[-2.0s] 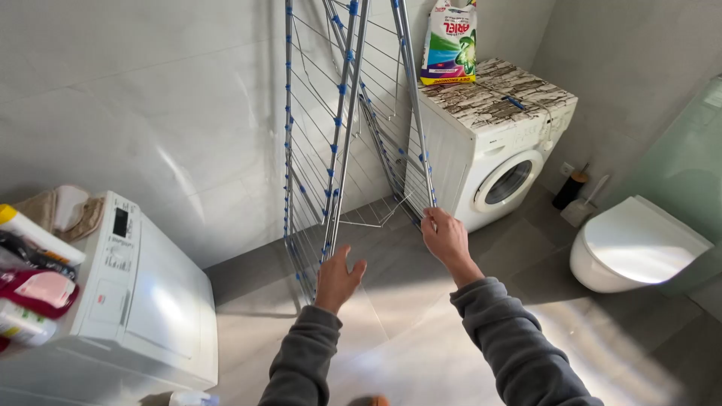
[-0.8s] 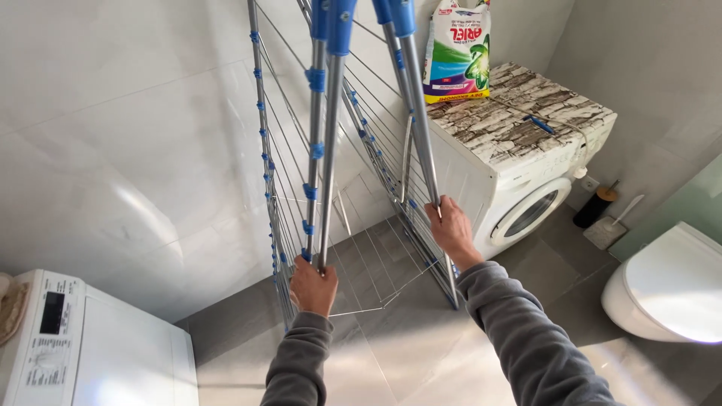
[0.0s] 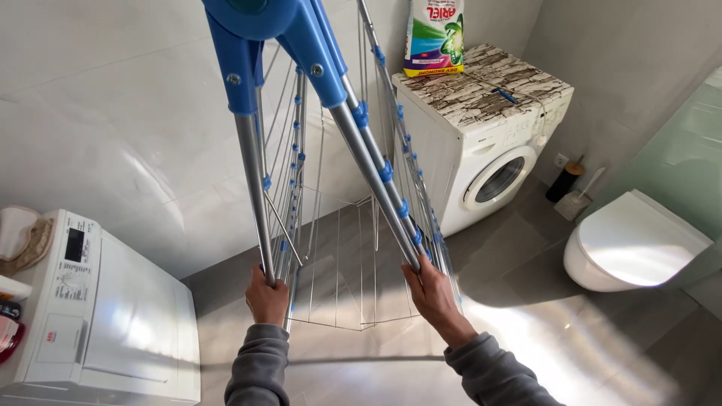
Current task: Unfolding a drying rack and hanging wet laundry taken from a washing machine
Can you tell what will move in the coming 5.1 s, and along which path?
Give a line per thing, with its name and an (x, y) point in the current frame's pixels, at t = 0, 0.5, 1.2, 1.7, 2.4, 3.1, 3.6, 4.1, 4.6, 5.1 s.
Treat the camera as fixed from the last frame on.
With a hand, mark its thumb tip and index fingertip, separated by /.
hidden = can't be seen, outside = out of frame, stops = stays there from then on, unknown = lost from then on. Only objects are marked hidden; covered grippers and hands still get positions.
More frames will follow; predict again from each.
grey and blue folding drying rack: (333, 169) (380, 223) (503, 287) (660, 380) outside outside outside (676, 339) (694, 373) (603, 284)
left hand: (274, 283)/(270, 273) (289, 309)/(287, 293) (364, 333)/(363, 319) (457, 380)/(457, 360) outside/(518, 397) outside (491, 375)/(460, 367) (441, 286)/(420, 293) (403, 195)/(368, 213) (381, 105)/(342, 116)
right hand: (404, 269)/(412, 274) (458, 344)/(461, 334) outside outside outside outside outside outside (551, 392)/(603, 364) outside

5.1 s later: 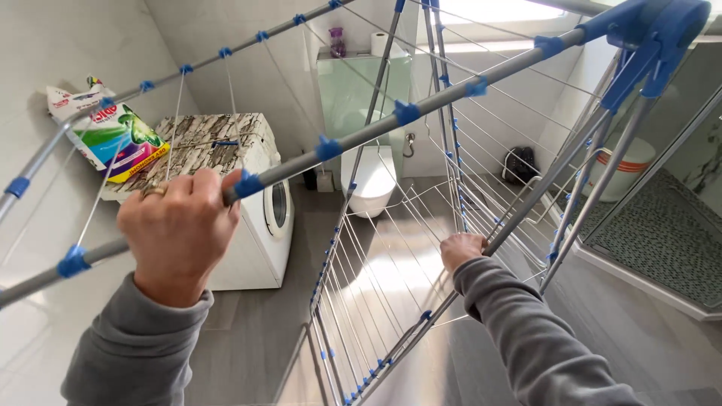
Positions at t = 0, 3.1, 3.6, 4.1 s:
grey and blue folding drying rack: (417, 169) (455, 138) (475, 150) (496, 166)
right hand: (459, 262)/(458, 256) (564, 37)/(537, 58) (582, 93)/(581, 88) (651, 209)/(643, 189)

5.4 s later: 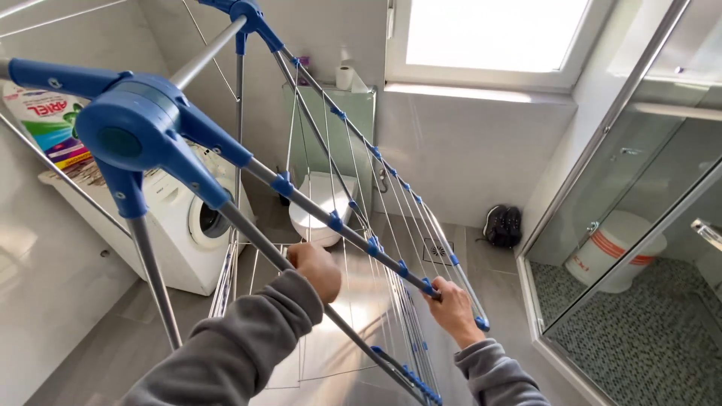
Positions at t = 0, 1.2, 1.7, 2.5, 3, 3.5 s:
grey and blue folding drying rack: (282, 192) (252, 156) (250, 153) (252, 158) (242, 167) (186, 196)
left hand: (321, 275)/(312, 283) (337, 161)/(333, 190) (316, 153)/(324, 178) (328, 166)/(327, 195) (322, 188)/(299, 173) outside

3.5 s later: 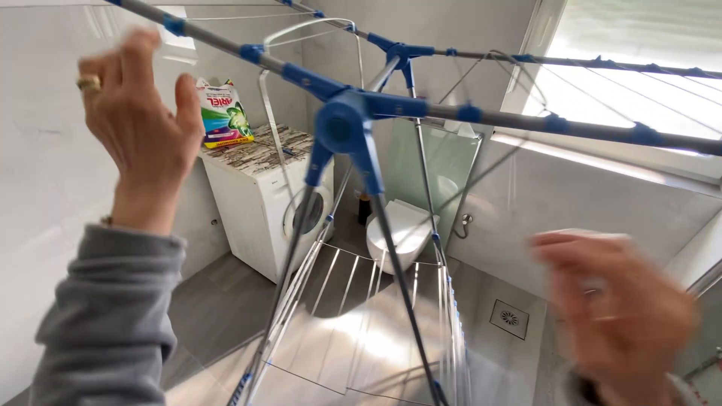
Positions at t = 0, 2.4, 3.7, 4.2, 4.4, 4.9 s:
grey and blue folding drying rack: (367, 180) (272, 164) (349, 179) (401, 188) (370, 181) (354, 197)
left hand: (183, 73)/(161, 42) outside (153, 87)/(134, 89) unknown
right hand: (560, 257)/(551, 245) (232, 112)/(241, 99) (609, 164)/(632, 103) (664, 160)/(677, 161) unknown

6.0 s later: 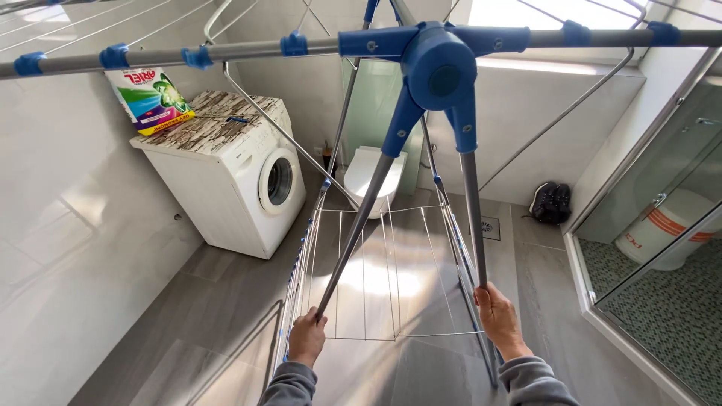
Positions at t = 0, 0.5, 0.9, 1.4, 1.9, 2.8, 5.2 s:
grey and blue folding drying rack: (406, 152) (414, 134) (433, 124) (436, 124) (429, 128) (333, 151) (371, 5)
left hand: (325, 316)/(320, 316) (334, 295)/(328, 294) (343, 275)/(338, 271) (341, 265)/(335, 263) (338, 267)/(336, 270) (288, 339)/(282, 342) (534, 174)/(533, 179)
right hand: (479, 289)/(477, 301) (486, 279)/(484, 292) (488, 268)/(487, 280) (478, 262)/(479, 274) (480, 264)/(481, 273) (432, 273)/(431, 281) (556, 111)/(551, 119)

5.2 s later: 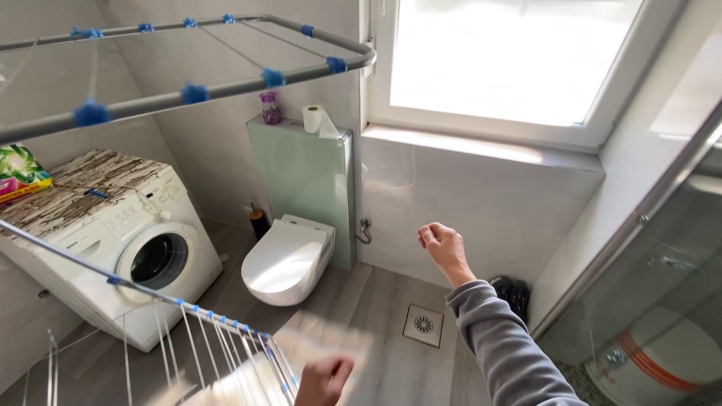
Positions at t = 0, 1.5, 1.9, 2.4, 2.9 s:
white-framed frosted window sash: (508, 62) (466, 39) (472, 36) (474, 43) (504, 72)
left hand: (360, 339)/(362, 345) (382, 67)/(380, 63) (379, 66)/(376, 64) (369, 70)/(364, 68) (386, 98)/(375, 86)
right hand: (425, 230)/(420, 239) outside/(373, 2) outside outside outside

